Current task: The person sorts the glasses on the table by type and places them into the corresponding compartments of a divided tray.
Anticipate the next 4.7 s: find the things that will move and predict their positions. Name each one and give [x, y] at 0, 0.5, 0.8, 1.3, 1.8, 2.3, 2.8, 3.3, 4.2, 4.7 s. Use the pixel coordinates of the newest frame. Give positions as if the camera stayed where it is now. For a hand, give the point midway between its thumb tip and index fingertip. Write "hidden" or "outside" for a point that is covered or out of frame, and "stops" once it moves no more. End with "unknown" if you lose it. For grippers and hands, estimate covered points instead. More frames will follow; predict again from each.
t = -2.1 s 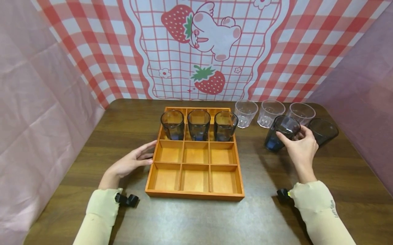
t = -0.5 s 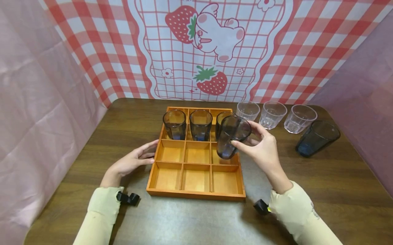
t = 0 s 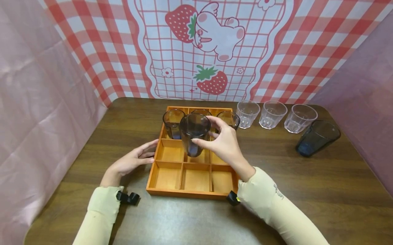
dark tinted glass: [195, 134] [176, 136] [172, 138] [172, 140] [172, 144] stops
right hand: [203, 129] [184, 129] [179, 132] [179, 135] [179, 139] [178, 141] [194, 140] [229, 142] [301, 147] [323, 146]

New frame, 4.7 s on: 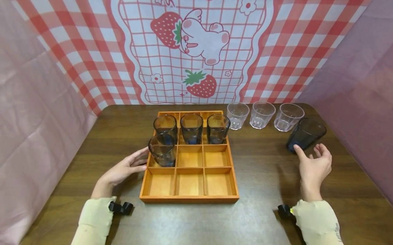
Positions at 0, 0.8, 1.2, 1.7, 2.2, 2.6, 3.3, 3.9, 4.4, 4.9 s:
dark tinted glass: [306, 135] [306, 135] [302, 132] [284, 130] [262, 132] [243, 136] [206, 140] [198, 143] [194, 147] [192, 150]
right hand: [310, 143] [310, 130] [306, 128] [290, 126] [268, 129] [249, 134] [213, 138] [204, 140] [200, 144] [198, 147]

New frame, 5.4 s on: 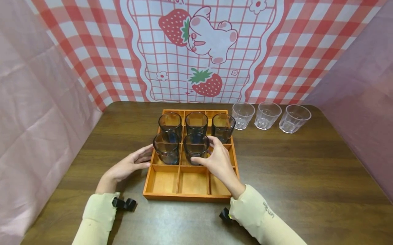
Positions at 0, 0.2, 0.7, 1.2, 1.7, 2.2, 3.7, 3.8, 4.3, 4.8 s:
right hand: [203, 146] [203, 146] [208, 143] [220, 140] [233, 137] [246, 135] [249, 115] [248, 115] [247, 114] [252, 118]

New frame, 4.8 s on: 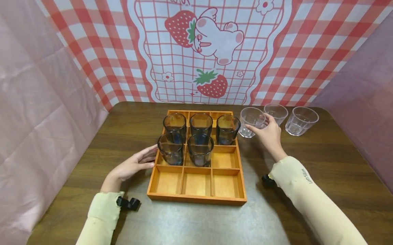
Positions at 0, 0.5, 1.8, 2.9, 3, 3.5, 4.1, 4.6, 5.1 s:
clear faceted glass: [251, 122] [260, 135] [226, 165] [177, 170] [174, 171] [170, 172] [167, 176] stops
right hand: [258, 119] [267, 132] [234, 164] [185, 169] [182, 169] [178, 171] [175, 175] [176, 175] [184, 173]

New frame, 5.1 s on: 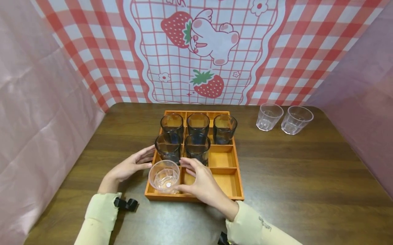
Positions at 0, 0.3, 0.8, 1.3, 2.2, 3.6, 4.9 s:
right hand: [181, 172] [188, 169] [209, 163] [231, 159] [266, 139] [277, 117] [275, 116]

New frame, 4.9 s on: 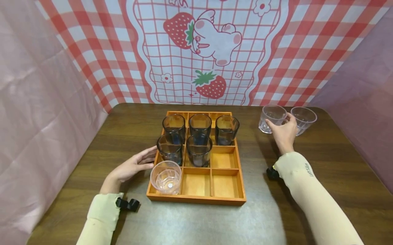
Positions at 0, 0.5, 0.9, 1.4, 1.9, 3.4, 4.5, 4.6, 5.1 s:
clear faceted glass: [273, 119] [268, 125] [266, 134] [250, 151] [223, 166] [198, 178] stops
right hand: [278, 117] [276, 123] [275, 133] [261, 150] [234, 163] [208, 177] [218, 170] [223, 167] [247, 156]

